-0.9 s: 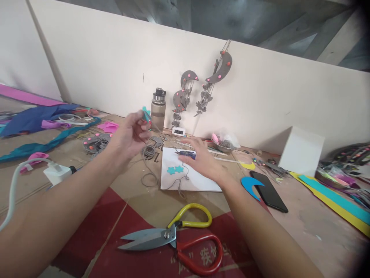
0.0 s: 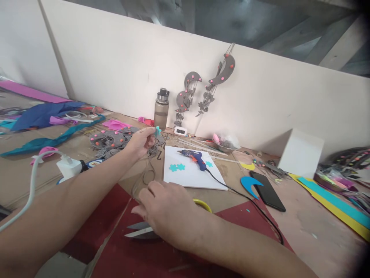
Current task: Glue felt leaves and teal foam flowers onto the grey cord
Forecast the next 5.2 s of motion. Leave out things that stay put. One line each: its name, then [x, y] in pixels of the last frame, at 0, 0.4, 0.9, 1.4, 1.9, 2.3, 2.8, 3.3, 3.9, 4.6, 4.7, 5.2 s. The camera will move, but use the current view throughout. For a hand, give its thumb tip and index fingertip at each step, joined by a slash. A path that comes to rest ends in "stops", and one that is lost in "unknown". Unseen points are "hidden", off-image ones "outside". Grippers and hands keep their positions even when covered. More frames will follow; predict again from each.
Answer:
teal foam flower: [158, 130] [164, 143] [166, 146] [166, 146] [166, 144] [164, 144] [165, 142] [164, 138] [163, 136] [165, 139] stops
grey cord: [147, 173] [146, 178] [154, 175] [152, 175] [147, 187] [147, 188] stops
blue hot glue gun: [195, 158] [195, 158] [195, 158] [195, 158] [195, 158] [194, 155] [198, 138] [194, 139] [187, 143] [184, 145] stops
left hand: [157, 131]/[153, 132] [164, 141]/[162, 143] [166, 145]/[163, 146] [166, 145]/[164, 146] [166, 143]/[162, 145] [165, 143]/[163, 144] [165, 141]/[162, 142] [164, 137]/[161, 138] [163, 135]/[160, 136] [165, 136]/[162, 139] stops
right hand: [134, 214]/[143, 204] [129, 234]/[128, 232] [132, 220]/[130, 216] [132, 215]/[131, 211] [178, 160]/[173, 159] [196, 162]/[199, 162] [196, 151]/[198, 144] [190, 150]/[192, 146] [184, 154]/[184, 151] stops

